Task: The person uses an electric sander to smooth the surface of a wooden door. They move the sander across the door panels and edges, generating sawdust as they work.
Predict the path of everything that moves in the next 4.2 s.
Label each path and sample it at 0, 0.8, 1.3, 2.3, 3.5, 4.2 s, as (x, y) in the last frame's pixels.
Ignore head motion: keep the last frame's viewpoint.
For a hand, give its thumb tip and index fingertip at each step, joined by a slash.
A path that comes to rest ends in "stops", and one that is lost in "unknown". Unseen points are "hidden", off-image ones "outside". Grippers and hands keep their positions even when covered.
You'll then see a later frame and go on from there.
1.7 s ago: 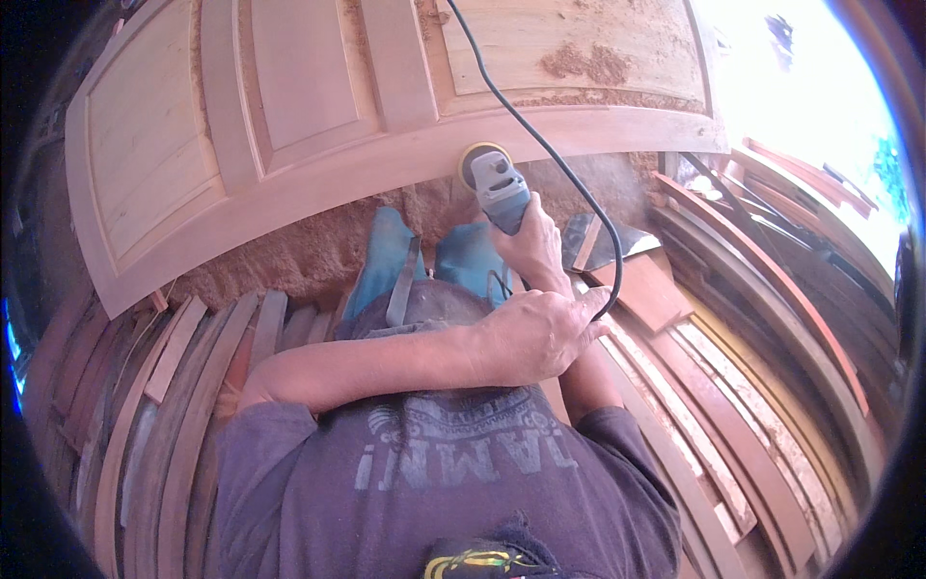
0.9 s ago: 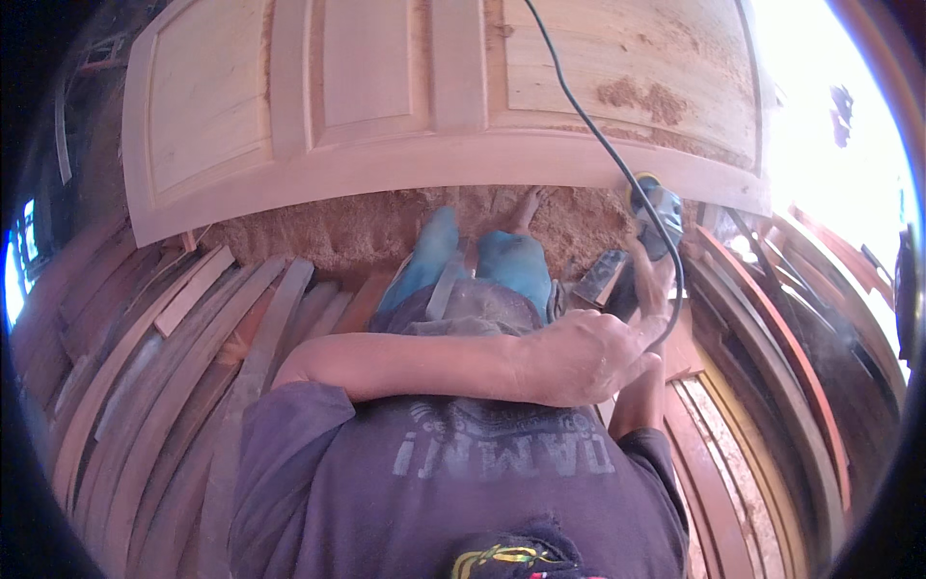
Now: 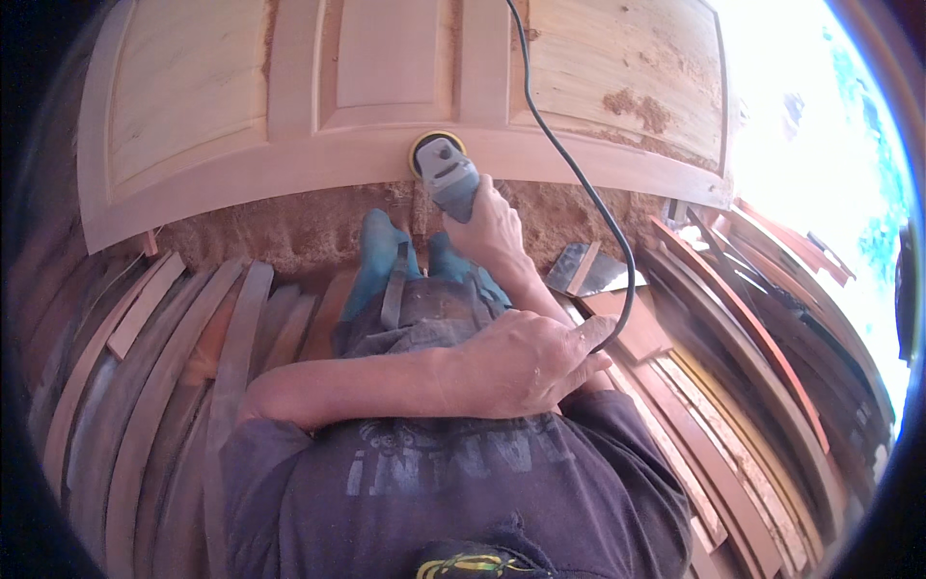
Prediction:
grey and blue electric sander with yellow disc: (450, 179) (615, 198) (592, 175) (550, 166) (570, 100) (511, 91)
black power cord: (596, 200) (670, 200) (635, 160) (638, 182) (699, 106) (675, 64)
left hand: (597, 367)/(598, 317) (678, 331)/(674, 291) (664, 334)/(654, 299) (647, 330)/(639, 294) (743, 296)/(750, 252) (762, 205)/(761, 171)
right hand: (449, 213)/(474, 188) (602, 219)/(619, 211) (568, 195)/(585, 181) (537, 192)/(564, 183) (570, 138)/(578, 104) (540, 114)/(527, 79)

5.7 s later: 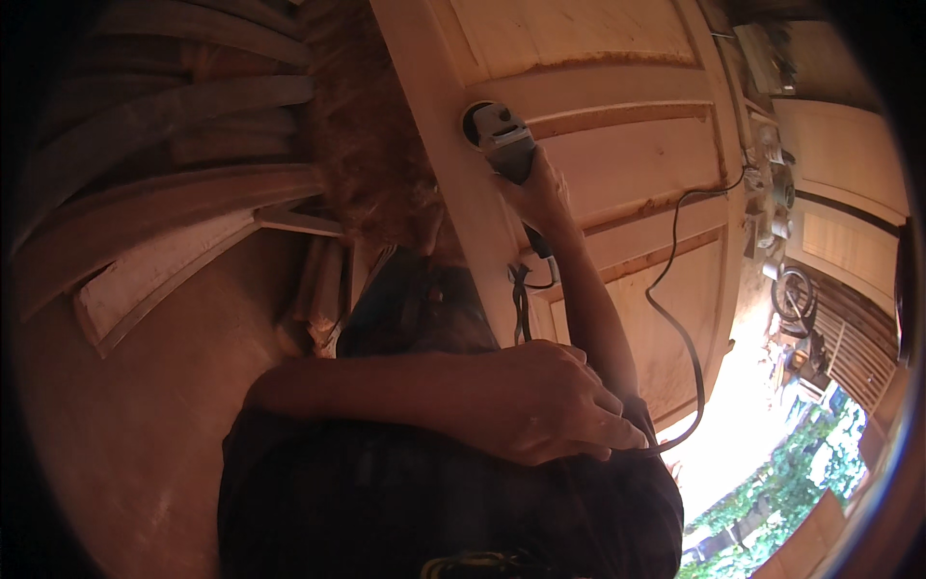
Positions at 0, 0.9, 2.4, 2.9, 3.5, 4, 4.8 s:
grey and blue electric sander with yellow disc: (505, 143) (504, 132) (462, 292) (473, 345) (494, 408) (510, 455) (493, 334)
black power cord: (666, 314) (655, 277) (608, 420) (594, 416) (587, 459) (576, 466) (551, 428)
left hand: (594, 458)/(626, 443) (563, 409)/(605, 395) (532, 359)/(524, 354) (516, 360)/(510, 358) (521, 415)/(516, 408) (496, 478)/(501, 468) (457, 478)/(462, 461)
right hand: (495, 178)/(524, 154) (499, 158)/(528, 136) (433, 309)/(455, 318) (446, 353)/(463, 363) (476, 407)/(483, 417) (500, 445)/(507, 448) (467, 348)/(485, 354)

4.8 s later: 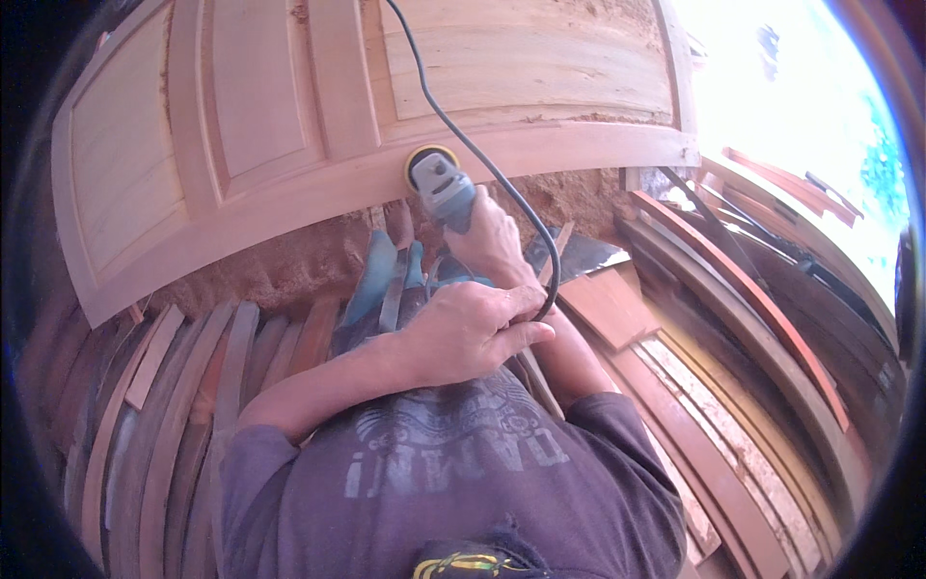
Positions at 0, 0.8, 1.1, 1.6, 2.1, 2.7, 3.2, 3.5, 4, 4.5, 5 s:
grey and blue electric sander with yellow disc: (446, 190) (616, 178) (653, 179) (439, 174) (592, 159) (674, 174) (702, 137) (693, 128) (689, 123) (695, 122) (702, 159)
black power cord: (503, 179) (612, 158) (626, 148) (516, 129) (601, 118) (548, 83) stops
left hand: (546, 335)/(540, 310) (605, 275)/(597, 262) (580, 240)/(579, 229) (476, 253)/(476, 241) (539, 219)/(536, 214) (499, 167)/(464, 133) (686, 211)/(673, 183) (680, 207)/(670, 190) (665, 212)/(654, 200) (685, 195)/(673, 187) (684, 229)/(677, 198)
right hand: (452, 225)/(471, 203) (604, 198)/(621, 190) (634, 192)/(645, 182) (454, 213)/(471, 186) (584, 185)/(604, 173) (660, 181)/(665, 172) (698, 150)/(688, 138) (803, 223)/(793, 215) (772, 217)/(768, 224) (621, 227)/(616, 235) (705, 167)/(684, 159)

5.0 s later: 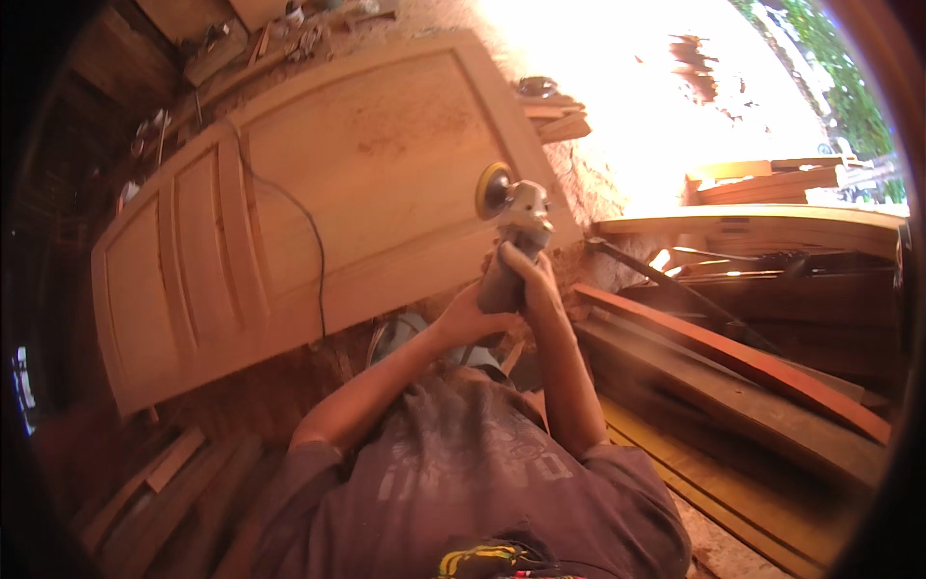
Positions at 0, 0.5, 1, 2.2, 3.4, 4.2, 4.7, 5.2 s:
grey and blue electric sander with yellow disc: (518, 236) (552, 281) (378, 328) (583, 267) (506, 284) (572, 264) (409, 300) (510, 267)
black power cord: (321, 253) (306, 309) (279, 321) (313, 301) (303, 310) (307, 316) (294, 315) (297, 308)
left hand: (519, 319)/(517, 288) (393, 373)/(382, 381) (320, 398)/(298, 410) (398, 367)/(374, 384) (380, 373)/(362, 389) (384, 371)/(364, 388) (354, 384)/(340, 398) (376, 371)/(360, 386)
right hand: (511, 245)/(499, 247) (538, 289)/(539, 287) (386, 357)/(404, 338) (572, 286)/(587, 276) (505, 313)/(524, 295) (553, 284)/(565, 272) (420, 327)/(434, 306) (504, 294)/(526, 280)

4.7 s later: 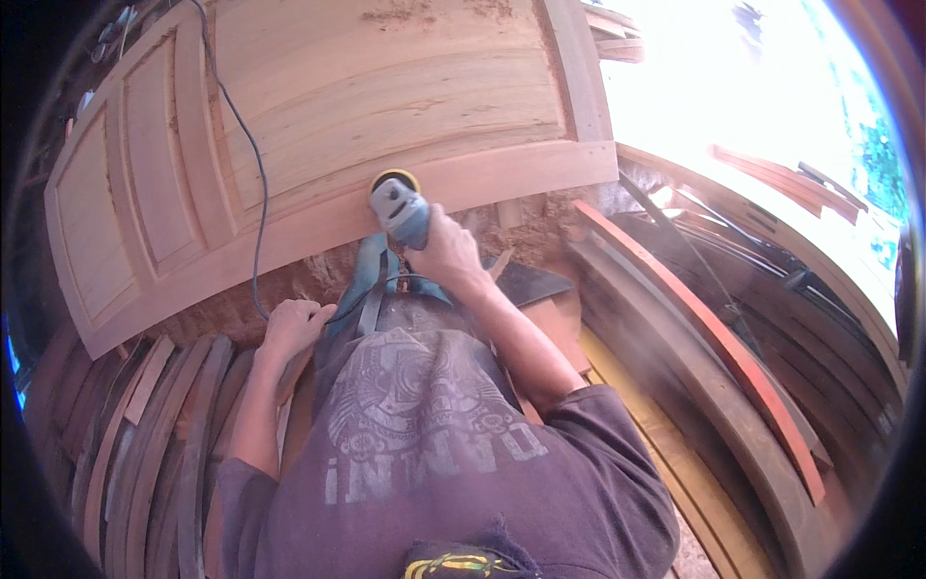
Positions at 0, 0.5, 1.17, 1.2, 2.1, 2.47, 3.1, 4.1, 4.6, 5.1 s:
grey and blue electric sander with yellow disc: (402, 211) (527, 187) (587, 190) (594, 189) (495, 211) (573, 208) (483, 233) (552, 210) (559, 204) (455, 213)
black power cord: (262, 221) (270, 210) (268, 202) (272, 202) (281, 185) (303, 184) (303, 197) (291, 199) (287, 211) (295, 225)
left hand: (333, 307)/(316, 321) (359, 294)/(339, 309) (363, 303)/(343, 316) (363, 303)/(342, 315) (344, 283)/(326, 292) (376, 283)/(352, 293) (389, 282)/(364, 296) (397, 282)/(373, 298) (384, 285)/(360, 312) (378, 295)/(361, 312)
right hand: (413, 246)/(432, 220) (516, 218)/(541, 204) (574, 210)/(591, 197) (578, 208)/(595, 196) (496, 247)/(514, 231) (566, 237)/(581, 228) (489, 264)/(507, 243) (547, 237)/(568, 223) (542, 233)/(555, 213) (465, 247)/(483, 220)

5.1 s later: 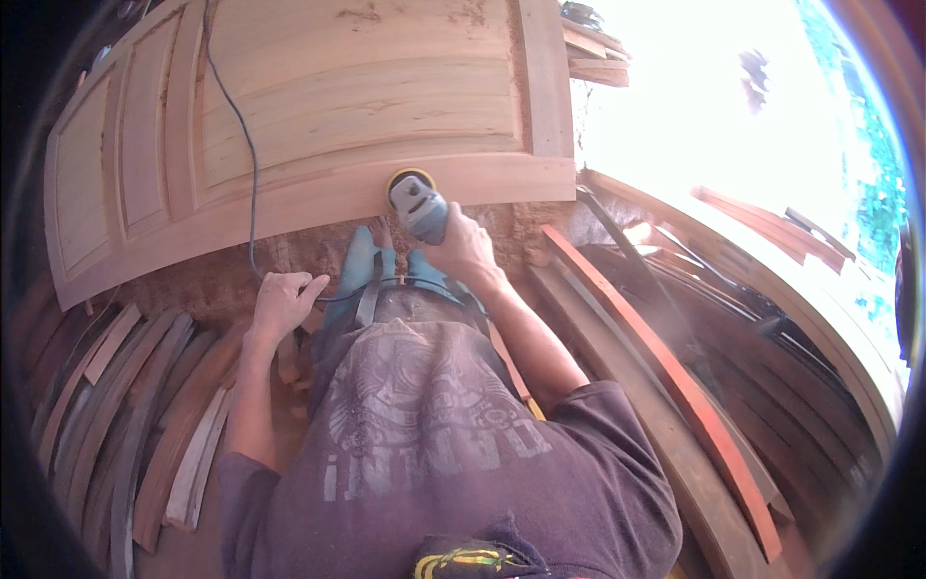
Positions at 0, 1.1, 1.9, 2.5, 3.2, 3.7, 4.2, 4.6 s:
grey and blue electric sander with yellow disc: (420, 207) (549, 205) (536, 205) (523, 210) (483, 203) (544, 201) (467, 217) (494, 213)
black power cord: (255, 191) (265, 174) (275, 180) stops
left hand: (326, 279)/(308, 294) (333, 260)/(320, 256) (357, 334)/(355, 333) (346, 338)/(345, 337) (338, 343)/(338, 341) (329, 345)/(329, 343) (308, 334)/(308, 331) (295, 322)/(294, 319)
right hand: (424, 243)/(447, 219) (524, 228)/(543, 214) (513, 229)/(536, 214) (500, 241)/(525, 225) (472, 235)/(502, 220) (526, 226)/(555, 218) (459, 251)/(488, 234) (488, 251)/(512, 235)

